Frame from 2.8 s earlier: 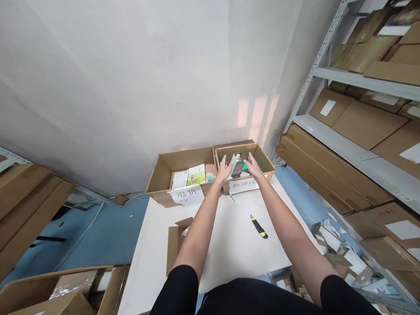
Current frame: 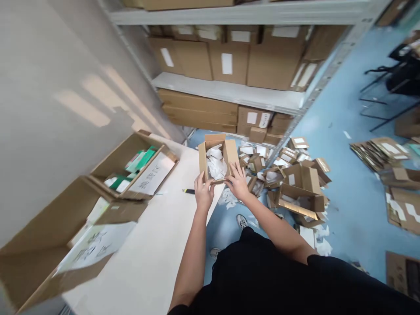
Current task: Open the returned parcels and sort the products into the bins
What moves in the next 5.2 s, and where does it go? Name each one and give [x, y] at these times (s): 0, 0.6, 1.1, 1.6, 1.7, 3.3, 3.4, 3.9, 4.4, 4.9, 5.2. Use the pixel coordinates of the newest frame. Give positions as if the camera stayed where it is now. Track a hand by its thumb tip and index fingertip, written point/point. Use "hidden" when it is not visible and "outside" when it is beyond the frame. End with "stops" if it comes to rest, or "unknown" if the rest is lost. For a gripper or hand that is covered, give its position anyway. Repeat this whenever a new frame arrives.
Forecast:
small cardboard box with crumpled white paper: [218, 160] [308, 154] hidden hidden hidden hidden hidden hidden hidden hidden hidden
small taped cardboard parcel with white labels: hidden hidden hidden outside outside outside outside outside [159, 288] [160, 269] [166, 251]
left hand: [213, 184]/[214, 181] [278, 161]/[283, 157] [237, 164]/[239, 157] [163, 231]/[155, 223] [146, 258]/[135, 251] outside outside outside [175, 302]/[152, 313] [149, 286]/[128, 287] [172, 252]/[157, 255]
right hand: [225, 182]/[225, 180] [310, 168]/[310, 162] [255, 158]/[252, 153] [171, 210]/[159, 205] [155, 235]/[140, 230] unknown

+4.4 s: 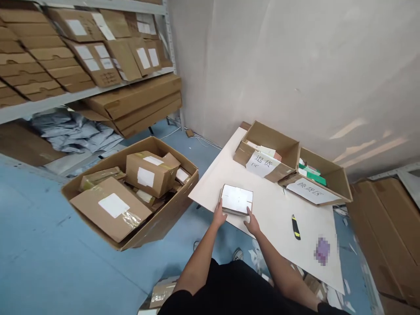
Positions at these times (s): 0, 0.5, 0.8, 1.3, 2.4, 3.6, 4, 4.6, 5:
small taped cardboard parcel with white labels: [236, 200] [257, 205] [262, 205] [273, 204] [274, 206] [275, 205] [276, 207] [278, 208] [280, 208]
black and yellow utility knife: [296, 227] [296, 227] [296, 227] [297, 221] [280, 199] [277, 226] [280, 233] [294, 213] [295, 225]
left hand: [227, 215]/[221, 196] [247, 198]/[248, 184] [262, 211]/[257, 197] [267, 213]/[269, 194] [268, 217]/[271, 198] [268, 215]/[271, 198] [268, 216]/[272, 199] [280, 219]/[276, 208] [280, 214]/[278, 203]
right hand: [245, 220]/[247, 206] [267, 212]/[268, 206] [273, 216]/[273, 210] [304, 226]/[305, 218] [285, 203]/[285, 197] [281, 229]/[278, 220] [284, 237]/[283, 227] [296, 213]/[298, 213] [299, 218]/[298, 223]

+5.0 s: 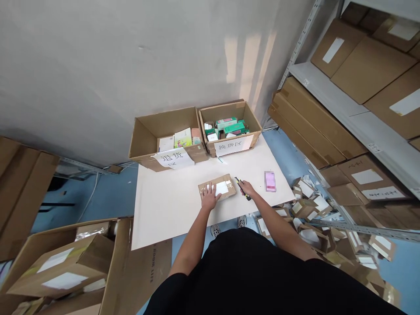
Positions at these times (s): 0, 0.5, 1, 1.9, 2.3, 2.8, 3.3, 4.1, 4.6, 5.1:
small taped cardboard parcel with white labels: [217, 189] [218, 190] [219, 189] [213, 190] [210, 200] [212, 200] [214, 200] [202, 195] [208, 190] [205, 194]
black and yellow utility knife: [242, 187] [237, 187] [237, 192] [234, 190] [234, 189] [229, 192] [236, 195] [221, 202] [224, 203] [215, 201]
left hand: [220, 194]/[216, 184] [220, 194]/[215, 185] [212, 189]/[210, 182] [213, 196]/[210, 187] [215, 201]/[209, 190] unknown
right hand: [238, 182]/[240, 187] [236, 186]/[238, 193] [232, 191]/[237, 192] [225, 194]/[233, 191] [228, 184]/[231, 190] [226, 190]/[231, 198] [228, 194]/[234, 195] [216, 195]/[218, 200] [218, 195]/[219, 197] [210, 191]/[212, 195]

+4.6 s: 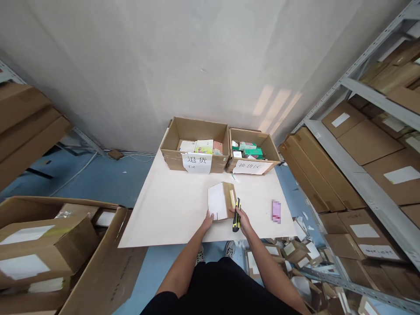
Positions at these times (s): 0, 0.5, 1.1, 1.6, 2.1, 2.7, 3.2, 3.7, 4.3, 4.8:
small taped cardboard parcel with white labels: [221, 200] [218, 204] [218, 205] [223, 206] [222, 206] [219, 201] [219, 201] [222, 201] [219, 207] [212, 202]
black and yellow utility knife: [237, 217] [227, 213] [216, 194] [233, 225] [242, 211] [244, 208] [243, 209] [237, 216] [240, 206] [231, 191]
left hand: [214, 215]/[209, 207] [217, 211]/[213, 194] [219, 212]/[215, 194] [220, 213]/[215, 196] [221, 212]/[214, 197] [220, 204]/[215, 194] [220, 206]/[215, 195] [215, 197]/[213, 188] [220, 205]/[222, 197] [213, 203]/[206, 197]
right hand: [234, 207]/[232, 210] [225, 201]/[225, 206] [216, 199]/[219, 195] [233, 229]/[235, 228] [233, 212]/[241, 214] [242, 199]/[241, 208] [238, 205]/[241, 215] [232, 210]/[235, 214] [231, 207]/[237, 209] [225, 191]/[231, 192]

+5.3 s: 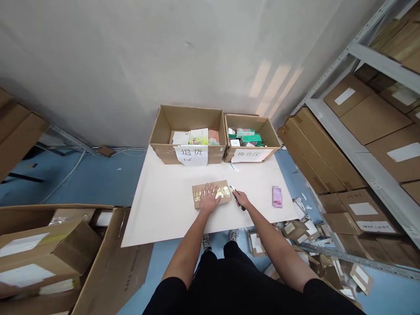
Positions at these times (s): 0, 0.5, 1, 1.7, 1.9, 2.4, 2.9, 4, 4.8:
small taped cardboard parcel with white labels: [211, 194] [211, 194] [213, 194] [218, 193] [219, 194] [219, 195] [220, 197] stops
black and yellow utility knife: [237, 197] [241, 203] [248, 191] stops
translucent plastic wrapping sheet: hidden hidden hidden hidden hidden hidden [222, 192] [214, 197] [213, 198]
left hand: [220, 196]/[218, 186] [220, 195]/[217, 186] [211, 192]/[206, 181] [214, 189]/[205, 189] [214, 188]/[209, 195] [210, 192]/[210, 198] [204, 194]/[200, 184] [214, 218]/[213, 209] [216, 219]/[214, 217]
right hand: [233, 190]/[236, 198] [234, 200]/[240, 207] [254, 195]/[256, 193] [228, 204]/[222, 192] [225, 202]/[223, 191] [218, 202]/[225, 189] [233, 200]/[239, 188] [217, 203]/[216, 194] [216, 196]/[216, 185]

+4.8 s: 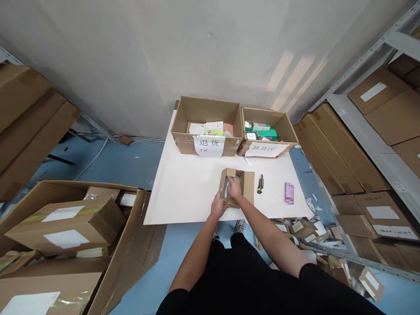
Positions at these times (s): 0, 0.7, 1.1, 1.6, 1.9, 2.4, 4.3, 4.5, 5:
small taped cardboard parcel with white labels: [236, 188] [235, 188] [235, 188] [237, 188] [222, 184] [193, 183] stops
yellow illustrated product box: [232, 200] [232, 200] [234, 197] [234, 192] [225, 174] [236, 197] [241, 192] [251, 186] [274, 168]
translucent plastic wrapping sheet: [226, 187] [227, 187] [226, 188] [231, 188] [228, 179] [221, 181] [270, 188] stops
left hand: [228, 207]/[227, 205] [229, 208]/[228, 206] [229, 207]/[226, 206] [229, 207]/[228, 206] [222, 199]/[221, 199] [186, 202]/[185, 202] [242, 194]/[239, 193] [250, 190]/[245, 188] [267, 174]/[258, 164]
right hand: [229, 185]/[229, 175] [228, 181]/[228, 172] [225, 185]/[228, 176] [235, 183]/[237, 176] [234, 173]/[236, 164] [238, 180]/[238, 171] [245, 201]/[242, 193] [256, 190]/[253, 185] [290, 177]/[283, 168]

